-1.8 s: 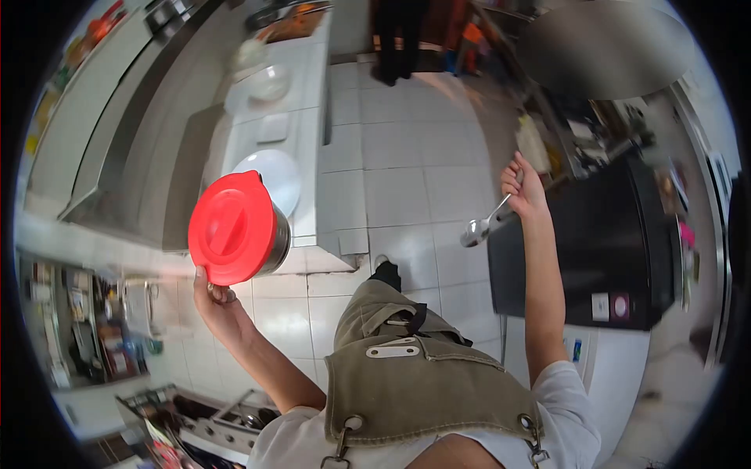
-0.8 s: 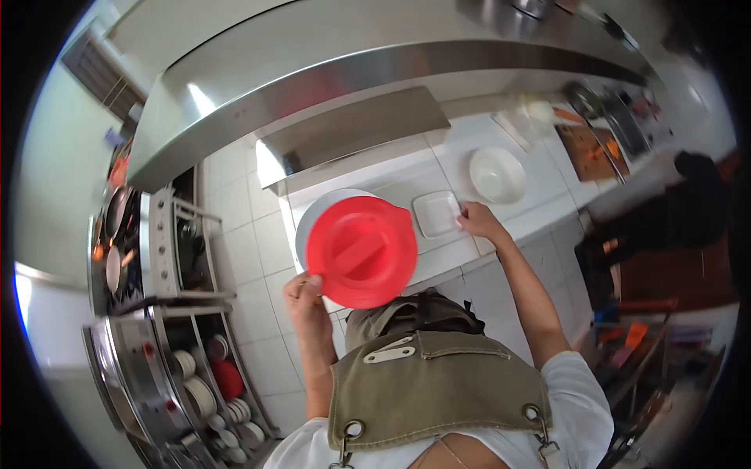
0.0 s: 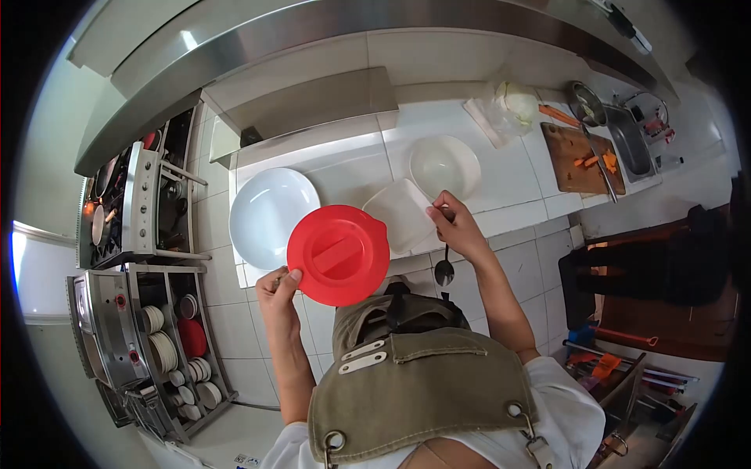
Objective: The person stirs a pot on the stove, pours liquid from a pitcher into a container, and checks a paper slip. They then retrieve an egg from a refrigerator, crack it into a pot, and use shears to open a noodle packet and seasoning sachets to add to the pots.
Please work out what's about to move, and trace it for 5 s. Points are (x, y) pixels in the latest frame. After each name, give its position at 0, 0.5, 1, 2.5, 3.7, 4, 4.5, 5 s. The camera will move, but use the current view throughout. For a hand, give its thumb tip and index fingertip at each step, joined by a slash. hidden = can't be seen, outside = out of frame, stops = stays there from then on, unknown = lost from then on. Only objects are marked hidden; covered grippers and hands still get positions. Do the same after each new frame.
long metal spoon: (446, 254) (440, 258) (436, 258) (426, 260) stops
small square white dish: (400, 216) (395, 219) (391, 219) (384, 221) stops
left hand: (295, 268)/(289, 291) (301, 261)/(287, 286) (306, 255)/(286, 284) (305, 250)/(292, 277) (310, 243)/(293, 270) (311, 244)/(292, 270) (309, 247)/(290, 274) (309, 248)/(289, 275)
right hand: (429, 211)/(437, 215) (421, 214)/(430, 218) (417, 215)/(424, 219) (409, 213)/(416, 219) (406, 213)/(411, 221) stops

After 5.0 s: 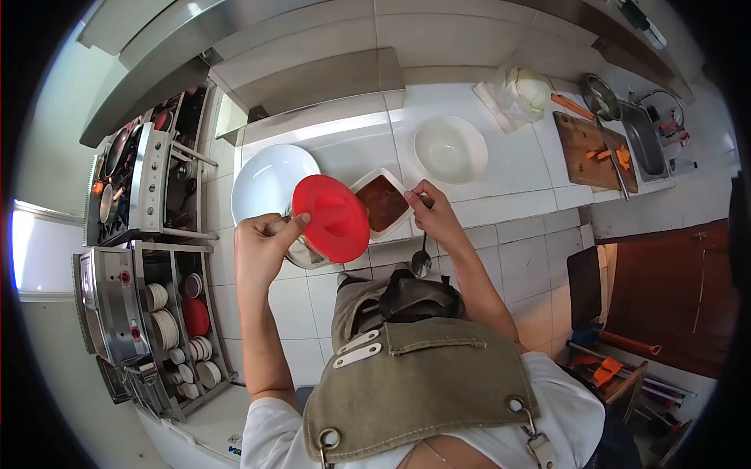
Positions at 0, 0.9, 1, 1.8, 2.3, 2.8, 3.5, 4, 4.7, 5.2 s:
clear pitcher with red lid: (327, 222) (326, 217) (327, 216) (255, 222) (194, 255) (179, 264) (170, 262) (162, 260) (154, 262) (155, 272)
long metal spoon: (424, 244) (423, 240) (424, 239) (412, 230) (412, 229) (411, 231) (411, 233) (411, 237) (404, 229) (398, 223)
small square white dish: (380, 202) (382, 199) (382, 199) (378, 183) (381, 178) (383, 176) (385, 176) (385, 177) (377, 172) (377, 169)
left hand: (302, 218)/(280, 245) (299, 215)/(282, 243) (297, 215)/(280, 244) (204, 243)/(215, 249) (157, 279)/(168, 293) (147, 293)/(155, 281) (142, 290)/(152, 279) (134, 284)/(142, 287) (127, 283)/(136, 278) (129, 292)/(137, 297)
right hand: (406, 194)/(412, 201) (407, 191)/(412, 198) (407, 190)/(412, 198) (402, 178)/(408, 185) (401, 175)/(405, 179) (403, 174)/(407, 179) (403, 174)/(407, 179) (402, 172)/(409, 182) (365, 190)/(365, 165) (354, 203)/(347, 173)

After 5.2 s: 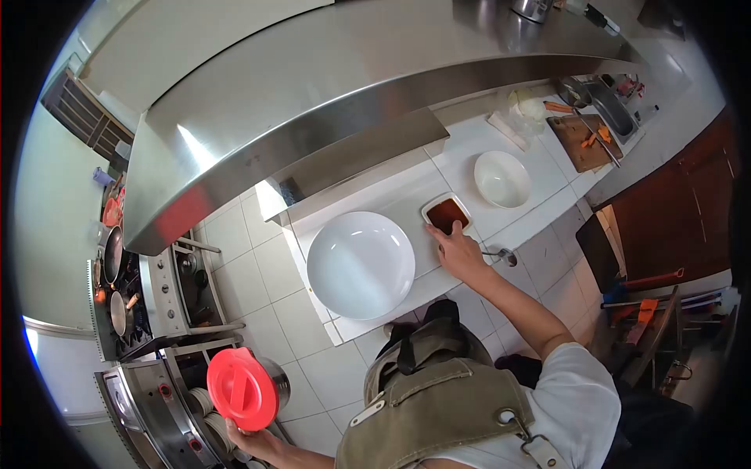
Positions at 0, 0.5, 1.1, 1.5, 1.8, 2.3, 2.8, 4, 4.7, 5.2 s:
clear pitcher with red lid: (246, 388) (252, 397) (256, 409) (262, 431) (266, 461) outside hidden hidden hidden hidden
long metal spoon: (492, 254) (488, 256) (512, 306) hidden hidden hidden hidden hidden hidden hidden
left hand: (221, 420)/(234, 423) (227, 426)/(240, 428) (231, 437)/(243, 438) (247, 456)/(250, 446) outside outside unknown
right hand: (444, 250)/(430, 225) (438, 252)/(419, 222) (453, 296)/(445, 275) (465, 350)/(458, 349) (471, 337)/(474, 339) (446, 344)/(440, 343) (420, 377)/(416, 375) outside outside outside

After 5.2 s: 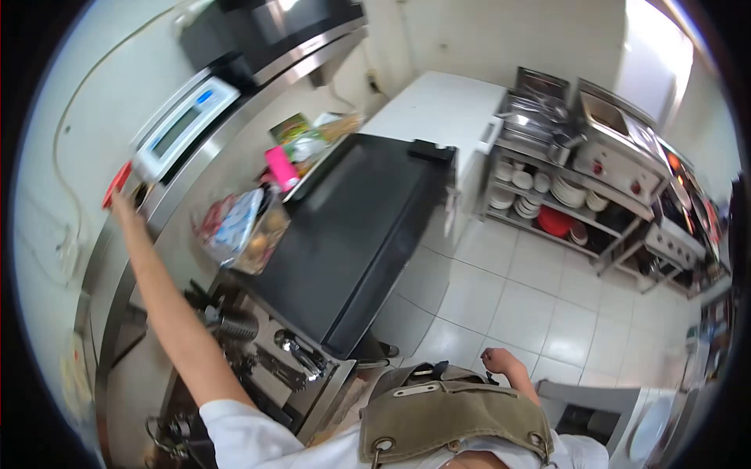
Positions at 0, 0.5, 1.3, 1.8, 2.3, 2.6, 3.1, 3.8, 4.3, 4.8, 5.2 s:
long metal spoon: hidden (561, 409) (693, 302) (709, 276) (722, 285) (731, 267) (721, 238) (707, 295) (687, 385) outside outside
left hand: (113, 186)/(122, 190) (261, 269)/(286, 251) (578, 328)/(555, 320) (649, 248)/(643, 252) (687, 219)/(687, 227) (682, 215)/(682, 223) (679, 210)/(674, 207) (679, 266)/(677, 265) (670, 282)/(668, 282) (676, 323)/(675, 322) (667, 348)/(666, 345)
right hand: (484, 359)/(483, 357) (523, 389)/(522, 388) (679, 337)/(677, 330) (693, 289)/(693, 287) (710, 295)/(710, 294) (720, 280)/(720, 278) (711, 252)/(710, 250) (699, 308)/(696, 310) (678, 383)/(674, 382) outside outside

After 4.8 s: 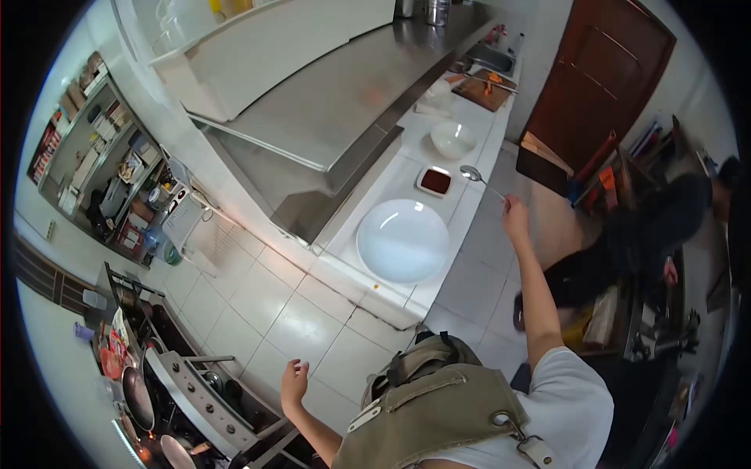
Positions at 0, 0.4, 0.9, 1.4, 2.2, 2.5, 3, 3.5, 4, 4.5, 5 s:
long metal spoon: (487, 185) (464, 164) (444, 166) stops
black-handled kitchen shears: hidden hidden hidden hidden hidden hidden (683, 415) hidden outside outside (464, 333)
left hand: (306, 364)/(298, 361) (342, 343)/(332, 343) (356, 356)/(342, 359) outside (630, 442)/(626, 441) (657, 429)/(653, 430) unknown
right hand: (506, 201)/(504, 199) (486, 175)/(484, 174) (466, 174)/(463, 171) (393, 255)/(388, 248) outside outside outside outside outside outside (497, 342)/(468, 346)

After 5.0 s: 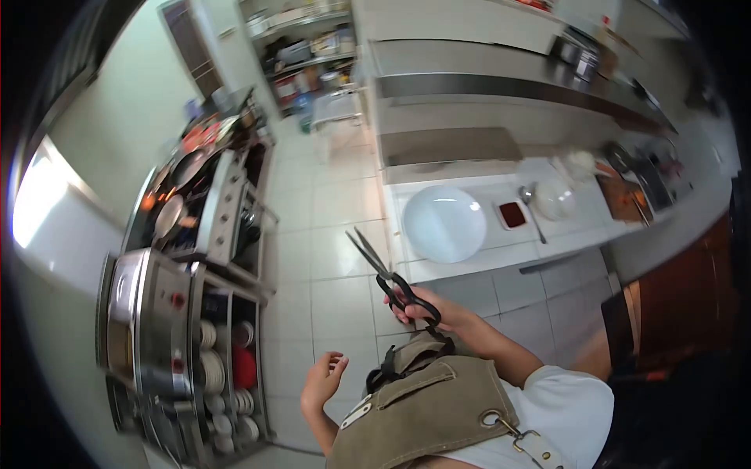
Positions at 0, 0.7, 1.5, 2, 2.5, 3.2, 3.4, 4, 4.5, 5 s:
black-handled kitchen shears: (392, 284) (378, 246) (263, 146) (256, 90) (255, 99) (215, 126) stops
red instant noodle packet: (209, 134) (209, 134) (209, 134) (209, 134) (210, 137) (195, 113) (199, 112) (219, 91) (223, 96) (193, 154)
left hand: (347, 359)/(342, 356) (344, 262)/(340, 263) (248, 190)/(247, 195) (220, 108)/(221, 111) (213, 143)/(215, 143) (193, 114)/(194, 116) (196, 114)/(198, 115) (209, 95)/(211, 96) (225, 101)/(222, 103) (196, 157)/(193, 156)
right hand: (402, 315)/(387, 303) (376, 270)/(382, 254) (256, 155)/(265, 150) (253, 97)/(259, 90) (255, 102)/(260, 100) (221, 125)/(220, 122) (221, 125)/(219, 123) (227, 93)/(223, 90) (231, 88)/(224, 97) (199, 155)/(198, 154)

